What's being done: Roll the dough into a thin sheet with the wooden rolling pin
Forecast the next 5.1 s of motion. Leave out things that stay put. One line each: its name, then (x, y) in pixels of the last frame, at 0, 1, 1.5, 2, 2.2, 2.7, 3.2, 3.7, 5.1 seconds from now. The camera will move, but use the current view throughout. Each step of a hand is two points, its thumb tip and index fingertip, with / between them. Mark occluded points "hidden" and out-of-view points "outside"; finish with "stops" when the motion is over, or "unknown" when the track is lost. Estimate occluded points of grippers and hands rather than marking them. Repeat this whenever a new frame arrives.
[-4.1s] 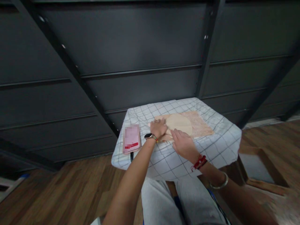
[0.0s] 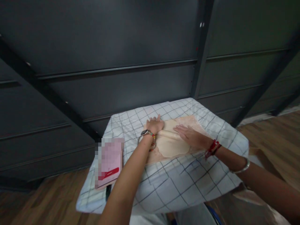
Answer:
wooden rolling pin: (170, 134) (169, 139) (170, 137) (171, 138) (170, 140) (170, 139) (172, 137) (171, 142) (170, 137)
right hand: (181, 136)/(173, 132) (177, 142)/(171, 136) (177, 137)/(171, 136) (177, 140)/(172, 137) (177, 143)/(172, 137) (177, 144)/(172, 138) (177, 138)/(173, 133) (176, 139)/(170, 135) (176, 131)/(173, 128)

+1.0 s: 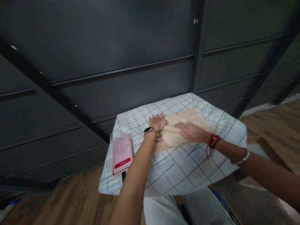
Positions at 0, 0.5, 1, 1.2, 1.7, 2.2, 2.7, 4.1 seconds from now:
right hand: (180, 131)/(174, 127) (179, 128)/(174, 127) (179, 130)/(175, 128) (180, 132)/(175, 128) (180, 133)/(175, 128) (180, 128)/(175, 125) (178, 129)/(173, 127) (178, 122)/(175, 120)

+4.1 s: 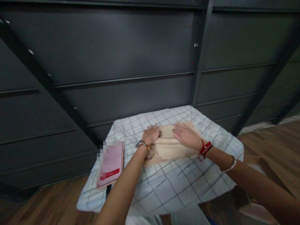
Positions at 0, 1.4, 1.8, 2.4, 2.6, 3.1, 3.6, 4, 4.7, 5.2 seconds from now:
wooden rolling pin: (169, 141) (170, 143) (170, 150) (171, 146) (172, 153) (173, 152) (173, 149) (173, 151) (172, 154) (172, 142)
right hand: (173, 135)/(171, 132) (174, 141)/(168, 137) (173, 144)/(167, 142) (173, 144)/(167, 141) (172, 144)/(166, 142) (173, 143)/(166, 141) (172, 143)/(166, 139) (172, 144)/(166, 141) (175, 156)/(173, 150) (178, 142)/(178, 139)

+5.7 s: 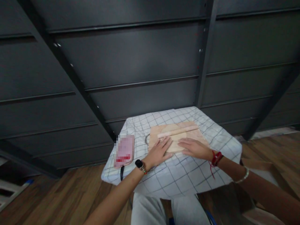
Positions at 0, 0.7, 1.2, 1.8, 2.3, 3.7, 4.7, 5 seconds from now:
wooden rolling pin: (178, 131) (178, 131) (178, 131) (176, 137) (176, 136) (178, 139) (171, 136) (171, 134)
left hand: (173, 156)/(173, 143) (170, 156)/(175, 148) (167, 146)/(168, 134) (168, 135)/(169, 131) unknown
right hand: (183, 152)/(178, 145) (182, 152)/(176, 150) (181, 141)/(176, 137) (183, 136)/(185, 138) (181, 129)/(180, 129) (185, 136)/(182, 133) (177, 129)/(177, 129) (177, 128)/(176, 128)

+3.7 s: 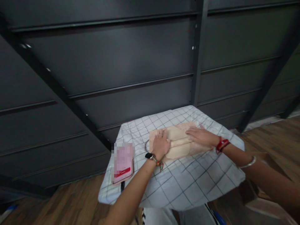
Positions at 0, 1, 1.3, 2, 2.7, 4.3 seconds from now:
wooden rolling pin: (180, 142) (172, 139) (171, 137) (172, 139) (172, 140) (172, 143)
left hand: (168, 139)/(166, 130) (160, 135)/(160, 129) (159, 133)/(158, 128) (162, 138)/(161, 133) (161, 137)/(160, 129) unknown
right hand: (187, 138)/(183, 135) (177, 131)/(176, 131) (177, 130)/(176, 130) (177, 133)/(176, 127) (178, 134)/(175, 126) (179, 137)/(174, 131)

